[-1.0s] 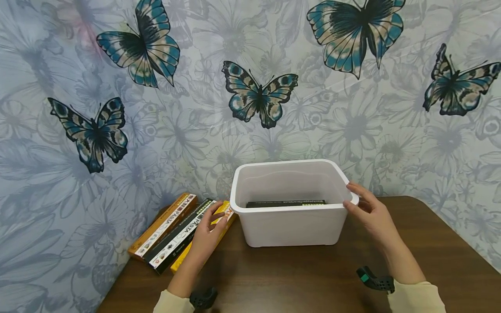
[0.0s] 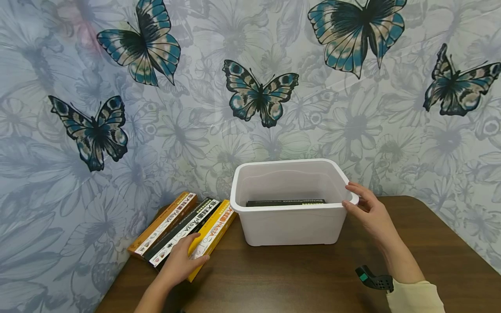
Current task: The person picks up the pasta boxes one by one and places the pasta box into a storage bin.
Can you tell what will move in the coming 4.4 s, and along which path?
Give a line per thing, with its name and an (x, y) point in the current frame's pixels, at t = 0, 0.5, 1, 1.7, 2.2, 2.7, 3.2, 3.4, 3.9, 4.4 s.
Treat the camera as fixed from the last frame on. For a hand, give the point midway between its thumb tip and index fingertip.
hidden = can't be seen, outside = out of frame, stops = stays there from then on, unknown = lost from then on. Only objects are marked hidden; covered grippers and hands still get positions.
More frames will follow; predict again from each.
yellow pasta box: (211, 234) (211, 234) (209, 233) (203, 227) (197, 225) (194, 220) (190, 206) (191, 198) (194, 187) (219, 181)
left hand: (203, 246) (196, 257) (190, 259) (181, 238) (168, 227) (166, 223) (160, 216) (160, 210) (163, 203) (181, 195)

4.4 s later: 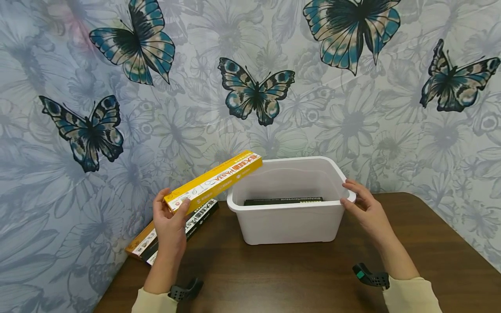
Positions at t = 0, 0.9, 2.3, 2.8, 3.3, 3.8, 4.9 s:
yellow pasta box: (214, 181) (245, 184) (259, 190) (270, 188) (285, 196) stops
left hand: (177, 195) (215, 181) (234, 178) (241, 177) (247, 178) (246, 176) (199, 205)

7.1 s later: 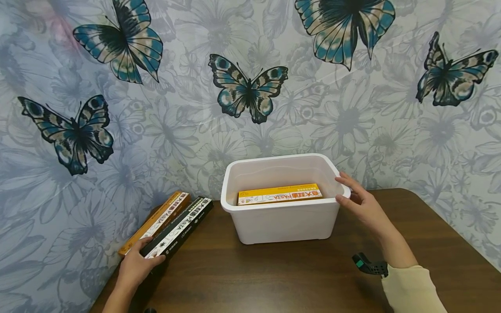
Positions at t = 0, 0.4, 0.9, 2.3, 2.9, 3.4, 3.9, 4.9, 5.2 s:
black pasta box: (178, 229) (176, 225) (174, 222) (174, 197) (188, 181) (212, 176) (246, 188) (270, 193) (279, 194)
left hand: (156, 247) (151, 238) (144, 230) (140, 213) (155, 197) (175, 189) (204, 188) (234, 186) (244, 188)

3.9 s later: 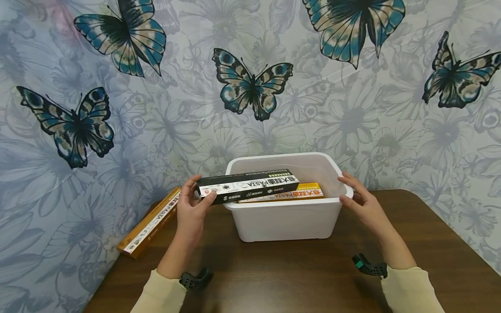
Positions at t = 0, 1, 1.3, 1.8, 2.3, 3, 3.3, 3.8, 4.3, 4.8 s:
black pasta box: (248, 186) (273, 192) (281, 193) (283, 198) stops
left hand: (206, 185) (236, 184) (246, 186) (248, 188) (242, 186) (227, 191) (209, 196) (176, 206) (154, 215) (134, 223)

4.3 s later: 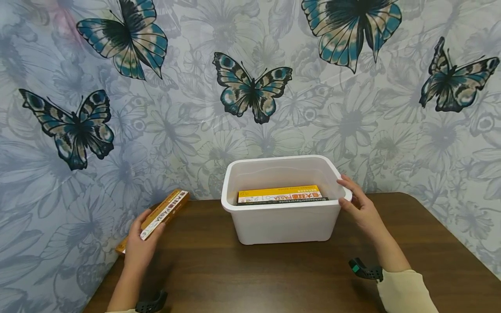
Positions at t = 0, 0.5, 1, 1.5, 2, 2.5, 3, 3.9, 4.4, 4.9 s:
brown pasta box: (157, 223) (157, 223) (154, 223) (154, 222) (154, 223) (156, 222) (155, 219) (157, 212) (165, 199) (177, 188)
left hand: (153, 218) (133, 226) (122, 235) (124, 240) (126, 245) (129, 246) (126, 237) (124, 231) (128, 219) (134, 208)

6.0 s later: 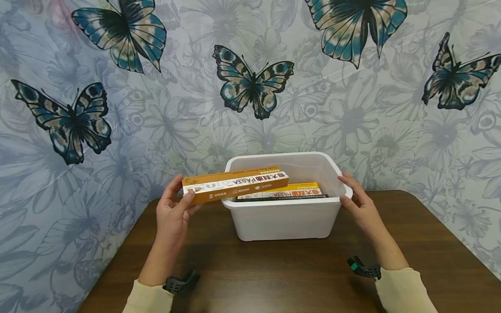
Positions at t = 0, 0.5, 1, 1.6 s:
brown pasta box: (236, 184) (253, 189) (271, 189) (285, 192)
left hand: (186, 184) (207, 181) (225, 183) (242, 187)

